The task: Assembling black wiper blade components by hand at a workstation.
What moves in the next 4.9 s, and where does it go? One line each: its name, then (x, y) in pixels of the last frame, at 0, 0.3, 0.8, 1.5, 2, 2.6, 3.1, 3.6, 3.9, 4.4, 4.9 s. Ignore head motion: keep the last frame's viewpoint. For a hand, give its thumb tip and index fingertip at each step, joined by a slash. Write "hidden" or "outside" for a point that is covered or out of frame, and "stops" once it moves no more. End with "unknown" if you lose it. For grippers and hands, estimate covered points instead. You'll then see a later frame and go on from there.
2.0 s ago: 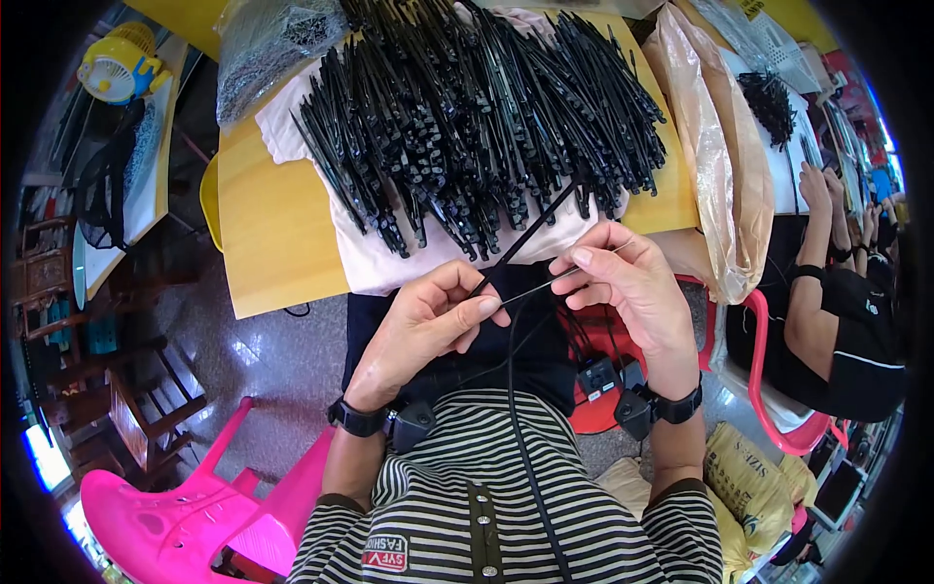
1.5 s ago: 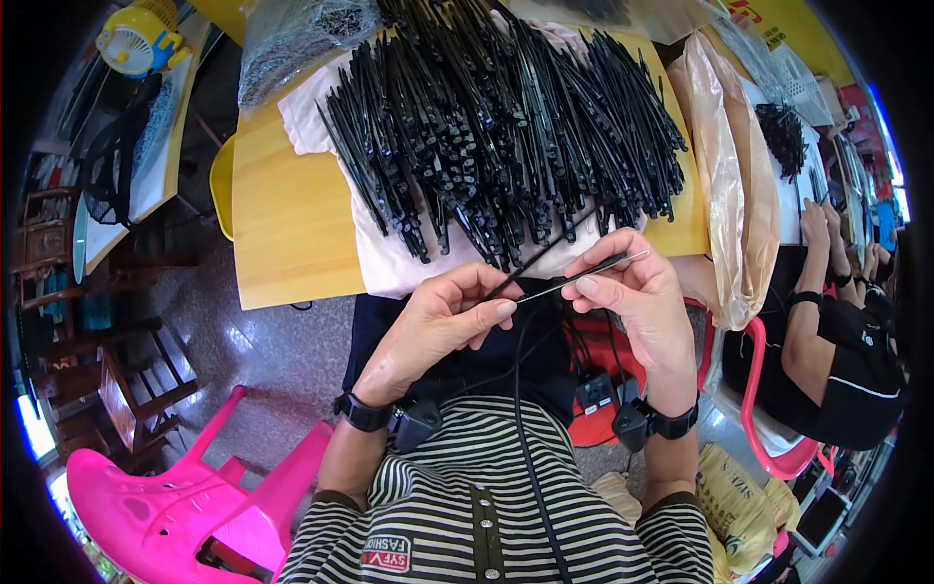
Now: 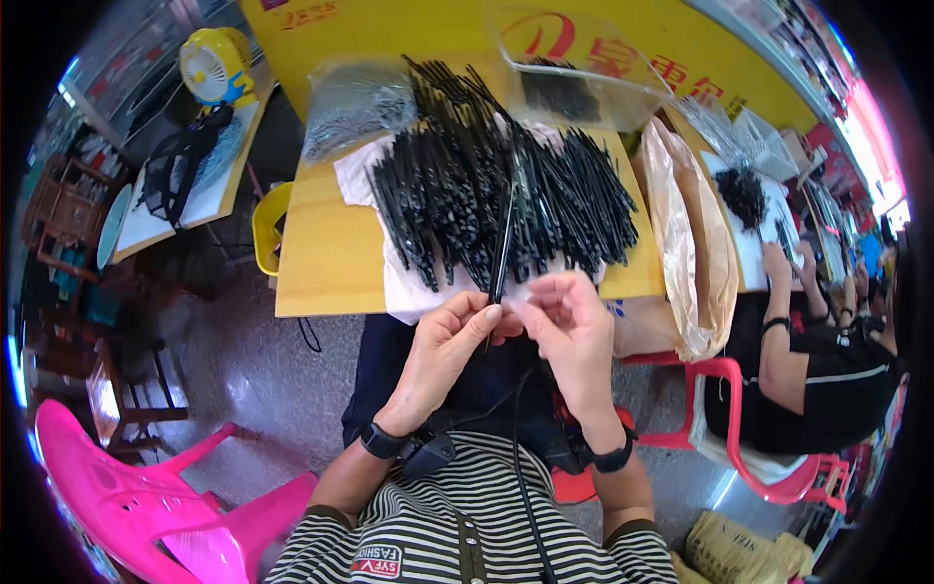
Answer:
black hinged rib assembly with metal wire: (501, 260) (479, 201) (569, 41) hidden hidden hidden hidden hidden hidden hidden hidden
black hinged rib assembly with metal wire: hidden hidden hidden hidden hidden hidden hidden hidden (447, 110) (437, 204) (516, 237)
left hand: (497, 308)/(507, 310) (495, 246)/(500, 251) (442, 194)/(455, 186) (391, 217)/(405, 217) (389, 223)/(403, 223) (384, 234)/(400, 234) (407, 248)/(426, 246) (401, 242)/(418, 240) (408, 241)/(428, 239) (445, 233)/(466, 229) (482, 282)/(497, 291)
right hand: (520, 306)/(533, 287) (492, 275)/(510, 260) (576, 77)/(588, 84) (563, 92)/(578, 100) (578, 115)/(586, 110) (530, 74)/(538, 77) (444, 125)/(459, 122) (439, 128)/(455, 123) (452, 125)/(461, 130) (472, 262)/(473, 265) (510, 256)/(513, 241)

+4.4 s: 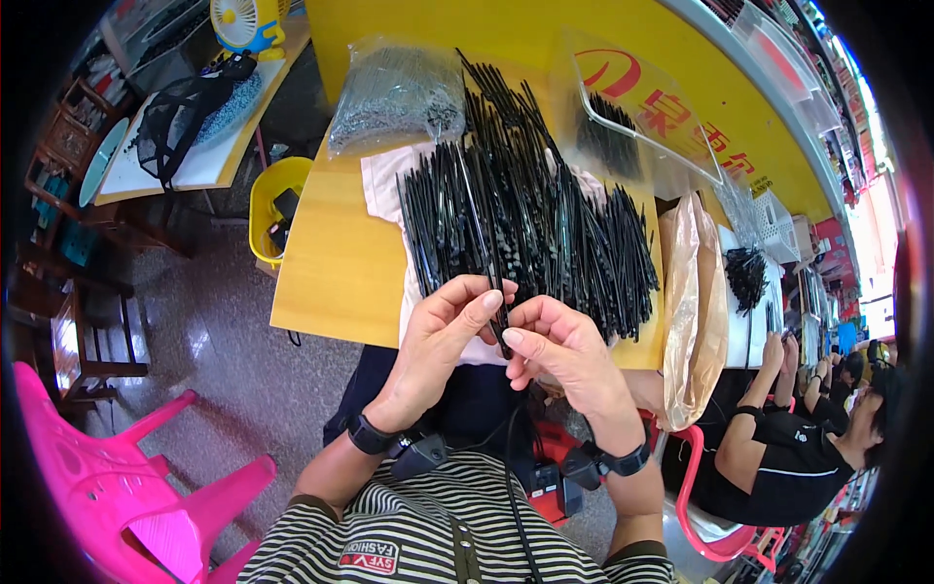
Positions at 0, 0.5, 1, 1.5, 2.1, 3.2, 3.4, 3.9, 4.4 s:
black hinged rib assembly with metal wire: (486, 255) (562, 315) (567, 344) (540, 350) (545, 356) (530, 345) (508, 349) (513, 336) (502, 328)
left hand: (491, 295)/(510, 288) (518, 353)/(526, 359) (510, 359)/(522, 359) (509, 378)/(509, 365) (510, 372)/(507, 358) (506, 367)/(502, 359) (500, 361)/(498, 361) (494, 354)/(501, 362) (490, 344)/(487, 358)
right hand: (513, 331)/(509, 329) (555, 338)/(557, 317) (548, 365)/(570, 353) (544, 375)/(547, 363) (536, 372)/(541, 360) (533, 369)/(540, 362) (542, 372)/(549, 366) (569, 379)/(572, 371) (579, 381)/(586, 370)

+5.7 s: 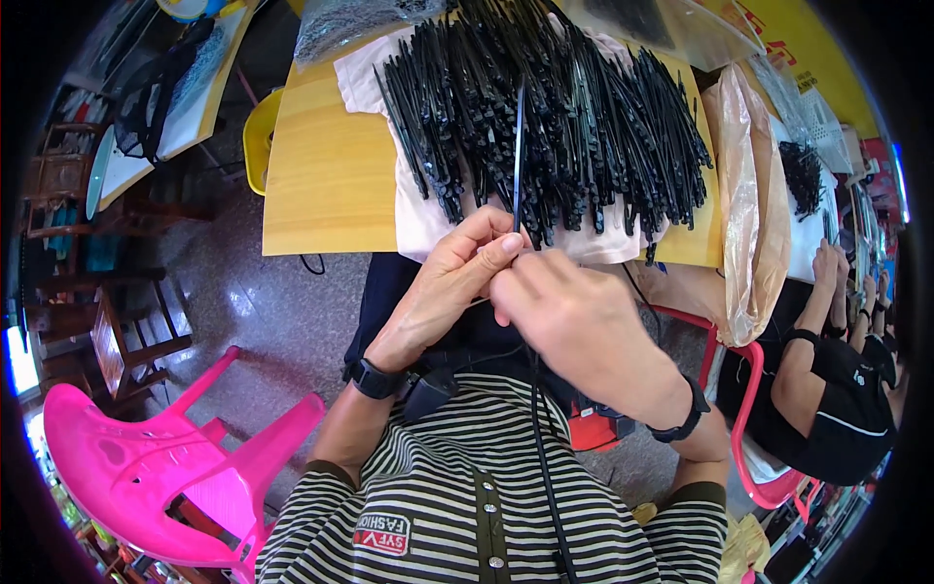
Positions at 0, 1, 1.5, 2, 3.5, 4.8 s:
black hinged rib assembly with metal wire: (517, 216) (510, 221) (510, 222) (507, 222) (505, 222) (495, 250)
left hand: (515, 235)/(523, 245) (502, 229)/(514, 242) (502, 231)/(513, 243) (501, 230)/(510, 243) (501, 230)/(513, 240) (480, 217)/(487, 220)
right hand: (526, 303)/(527, 293) (565, 250)/(553, 247) (569, 254)/(553, 252) (572, 257)/(560, 253) (568, 253)/(556, 256) (630, 281)/(592, 270)

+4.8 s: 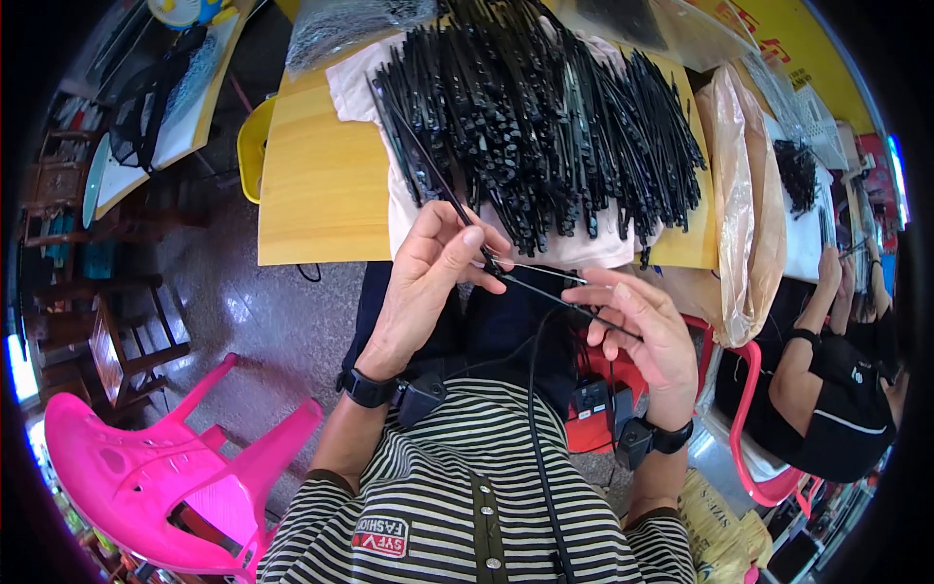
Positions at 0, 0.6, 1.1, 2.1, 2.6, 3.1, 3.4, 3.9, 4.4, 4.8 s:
black hinged rib assembly with metal wire: (486, 257) (550, 287) (551, 254) (577, 246) (564, 174) (563, 14) outside hidden hidden hidden
left hand: (469, 226)/(477, 227) (532, 286)/(533, 287) (548, 281)/(550, 280) (557, 278)/(561, 277) (570, 227)/(572, 229) (538, 111)/(545, 90) (394, 117)/(422, 108) (347, 133)/(370, 128) (385, 149)/(412, 147) (415, 176)/(443, 170)
right hand: (622, 284)/(585, 274) (642, 255)/(611, 251) (598, 264)/(582, 248) (584, 264)/(581, 245) (575, 267)/(597, 245) (604, 91)/(619, 79) outside outside (481, 68)/(509, 72) (503, 81)/(521, 94)

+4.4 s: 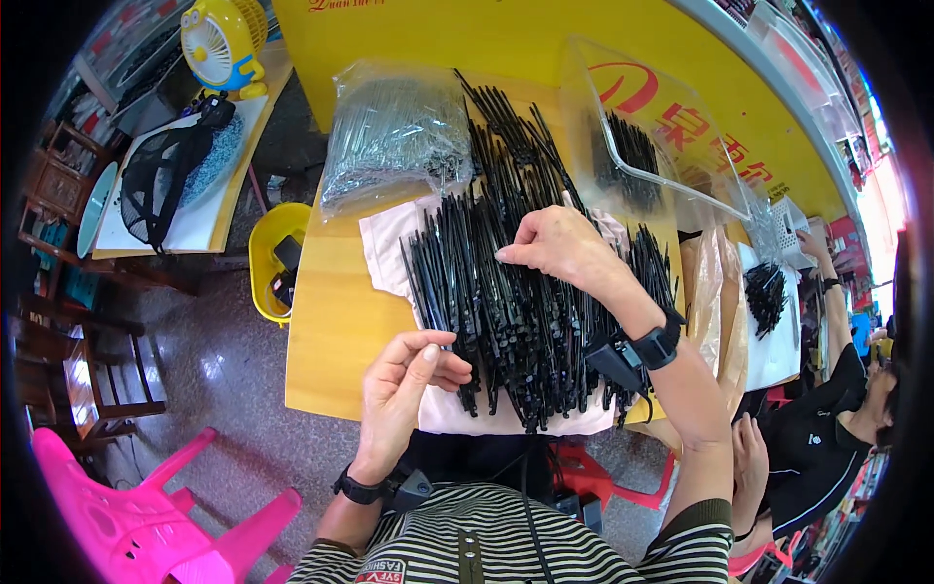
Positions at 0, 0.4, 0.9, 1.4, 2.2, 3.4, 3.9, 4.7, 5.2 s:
black hinged rib assembly with metal wire: hidden (516, 241) (535, 366) (567, 415) (562, 431) (563, 432) (558, 428) (543, 422) (532, 424)
left hand: (428, 346)/(448, 339) (454, 376)/(474, 366) (523, 417)/(531, 395) (530, 441)/(527, 436) (529, 452)/(525, 439) (523, 454)/(524, 443) (523, 450)/(520, 439) (525, 443)/(522, 439) (514, 441)/(525, 431)
right hand: (508, 253)/(529, 254) (526, 271)/(539, 281) (535, 413)/(536, 409) (544, 458)/(548, 448) (560, 449)/(568, 445) (545, 446)/(554, 447) (548, 446)/(557, 443) (553, 447)/(561, 446) (588, 479)/(592, 468)

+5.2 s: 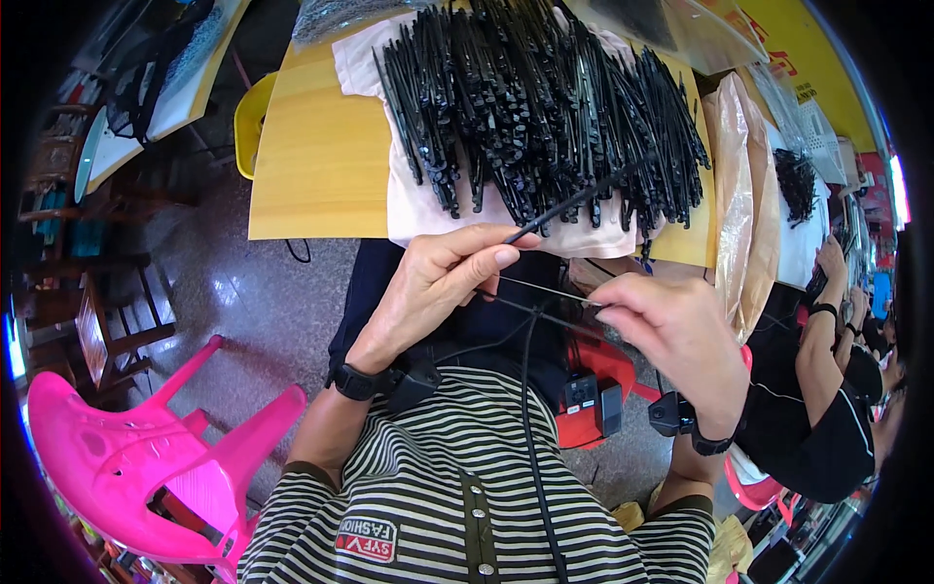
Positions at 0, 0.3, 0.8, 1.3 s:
right hand: (609, 315)/(613, 300) (655, 251)/(656, 243) (573, 259)/(540, 257) (596, 268)/(565, 263)

